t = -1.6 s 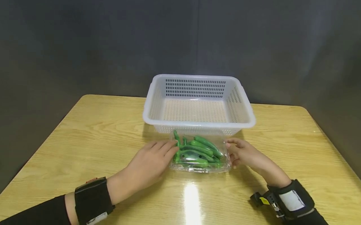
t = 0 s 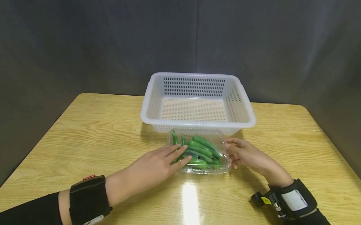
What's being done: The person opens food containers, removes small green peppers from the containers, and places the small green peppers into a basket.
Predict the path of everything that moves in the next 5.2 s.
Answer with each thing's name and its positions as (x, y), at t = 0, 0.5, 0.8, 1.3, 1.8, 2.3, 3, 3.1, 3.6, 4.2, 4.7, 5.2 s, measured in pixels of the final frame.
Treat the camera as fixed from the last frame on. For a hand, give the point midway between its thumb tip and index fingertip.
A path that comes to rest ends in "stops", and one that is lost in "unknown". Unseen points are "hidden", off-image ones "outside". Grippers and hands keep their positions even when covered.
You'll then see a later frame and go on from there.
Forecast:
left hand: (181, 160) (181, 159) (182, 159) (181, 159) (180, 160) (179, 160) (177, 156) (177, 156) (177, 156) (185, 157) (197, 158) (207, 159)

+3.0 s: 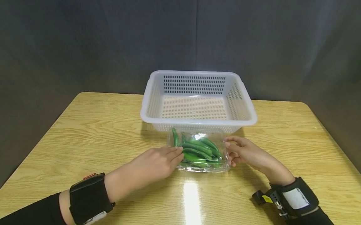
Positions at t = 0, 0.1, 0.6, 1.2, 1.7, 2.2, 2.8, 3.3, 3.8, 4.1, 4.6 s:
left hand: (177, 154) (177, 154) (177, 155) (185, 156) (198, 157) (207, 157) (220, 155) (223, 155) (224, 155) (226, 154) (227, 157)

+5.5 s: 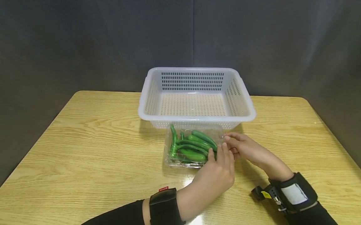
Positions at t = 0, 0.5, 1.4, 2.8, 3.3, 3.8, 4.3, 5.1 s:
clear plastic clamshell container: (197, 146) (197, 146) (198, 147) (201, 150) (203, 152) (203, 157) (201, 161) (196, 167)
left hand: (226, 155) (226, 156) (227, 153) (191, 125) (187, 126) (180, 127) (168, 130) (149, 148)
right hand: (221, 138) (220, 138) (222, 138) (225, 142) (229, 145) (232, 147) (234, 146) (231, 140)

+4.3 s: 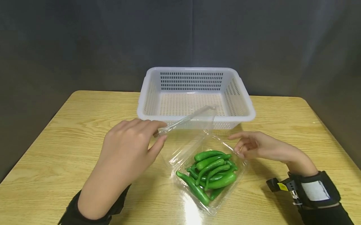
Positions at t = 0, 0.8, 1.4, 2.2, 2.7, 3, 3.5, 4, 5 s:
clear plastic clamshell container: (200, 161) (195, 167) (190, 166) (188, 168) (187, 161) (188, 158) (189, 158) (191, 159) (191, 158)
left hand: (167, 130) (147, 148) (139, 163) (137, 172) (139, 166) (140, 165) (140, 168) (152, 160) (187, 160)
right hand: (233, 145) (230, 140) (225, 136) (231, 146) (228, 141) (228, 138) (227, 138) (227, 137) (235, 130)

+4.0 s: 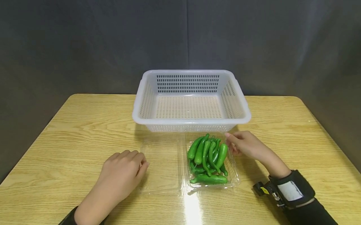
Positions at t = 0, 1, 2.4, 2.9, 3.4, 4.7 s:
left hand: (148, 163) (184, 163) (187, 164) stops
right hand: (224, 139) (232, 132) (211, 150) (206, 153) (204, 153) (204, 149)

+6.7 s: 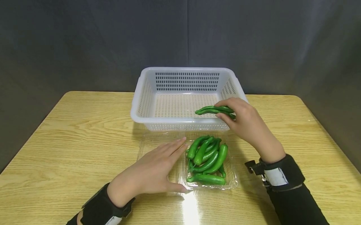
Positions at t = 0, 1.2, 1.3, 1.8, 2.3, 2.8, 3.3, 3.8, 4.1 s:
bunch of thin green peppers: (215, 111) (223, 113) (222, 113) (203, 117) stops
right hand: (216, 112) (222, 110) (222, 110) (222, 109) (219, 111) (212, 116) (205, 127) (199, 139) (198, 144)

